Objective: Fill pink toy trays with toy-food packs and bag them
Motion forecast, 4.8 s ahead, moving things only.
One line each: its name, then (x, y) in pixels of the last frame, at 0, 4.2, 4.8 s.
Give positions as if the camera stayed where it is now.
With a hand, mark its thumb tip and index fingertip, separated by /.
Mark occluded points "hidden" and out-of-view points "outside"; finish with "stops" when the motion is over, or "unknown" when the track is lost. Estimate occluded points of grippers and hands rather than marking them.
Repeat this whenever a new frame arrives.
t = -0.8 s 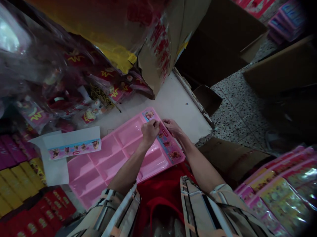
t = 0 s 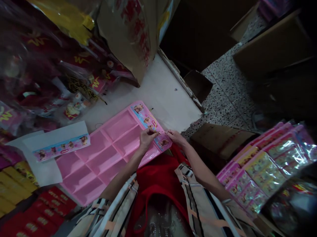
red toy-food box: hidden outside (58, 126)
right hand: (164, 132)/(166, 136) outside (62, 128)/(45, 103)

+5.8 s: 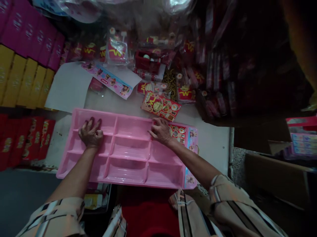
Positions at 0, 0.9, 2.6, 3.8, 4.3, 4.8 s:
red toy-food box: (172, 133) (167, 115) stops
red toy-food box: (161, 105) (167, 112) (161, 134) stops
red toy-food box: hidden hidden (153, 96) (173, 156) hidden hidden
left hand: (99, 130)/(99, 121) (101, 131)/(101, 121) (97, 127)/(95, 119) (114, 150)/(111, 139) (112, 152)/(108, 139) (110, 151)/(107, 140)
right hand: (150, 133)/(152, 130) (149, 126)/(144, 111) (150, 104)/(146, 92) (149, 158)/(145, 148) unknown

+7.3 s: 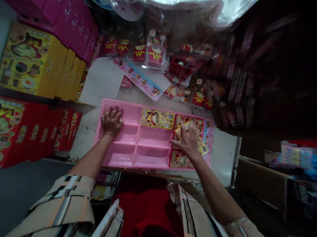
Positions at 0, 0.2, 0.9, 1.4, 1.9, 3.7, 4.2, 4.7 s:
yellow toy-food box: (191, 138) (181, 132) (158, 138) (154, 137) stops
yellow toy-food box: hidden (193, 138) (193, 138) (190, 136) (146, 162) (153, 157) stops
left hand: (120, 120)/(122, 112) (120, 120)/(122, 112) (121, 120)/(123, 112) (122, 120)/(123, 112) (122, 119)/(124, 112) (119, 121)/(120, 111) (120, 121)/(122, 112) (106, 133)/(95, 122)
right hand: (173, 135)/(184, 121) (163, 136)/(168, 124) (137, 140)/(138, 136) (167, 132)/(180, 118) (131, 177)/(124, 164) unknown

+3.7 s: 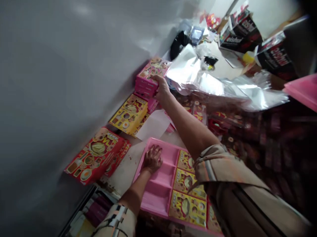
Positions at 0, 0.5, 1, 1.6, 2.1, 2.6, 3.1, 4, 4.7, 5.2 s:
pink toy-food box: hidden hidden (220, 176) (166, 153) (170, 154) stops
pink toy-food box: hidden hidden hidden (216, 183) (216, 183) (214, 182) (154, 173) (165, 174) stops
pink toy-food box: hidden hidden hidden hidden hidden hidden (210, 188) (210, 188) (163, 208) (160, 201)
left hand: (160, 158)/(162, 149) (162, 158)/(164, 150) (149, 167)/(144, 155) (147, 161)/(144, 157) (148, 159)/(145, 153) (143, 183)/(141, 175) (142, 184)/(139, 183) (142, 184)/(140, 175) (141, 200)/(139, 199) (140, 196)/(139, 195)

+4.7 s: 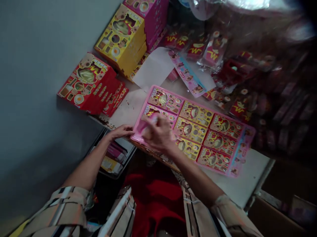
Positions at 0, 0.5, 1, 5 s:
pink toy-food box: (151, 128) (152, 132) (153, 132) (157, 135)
right hand: (148, 134)/(150, 117) (134, 140)/(132, 130) (137, 127)/(137, 117) unknown

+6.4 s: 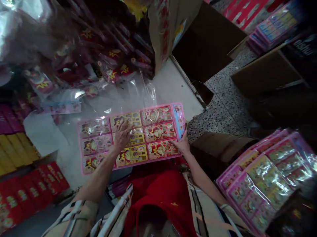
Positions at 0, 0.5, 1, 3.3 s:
pink compartment tray: (131, 138) (117, 150) (111, 168) (133, 150)
clear plastic bag: (116, 102) (129, 104) (117, 107) (128, 126)
left hand: (130, 131)/(133, 126) (128, 99)/(131, 96) (132, 103)/(134, 102) (78, 180)/(75, 179)
right hand: (169, 141)/(186, 131) (157, 176)/(153, 160) (148, 189)/(145, 176) (174, 140)/(172, 139)

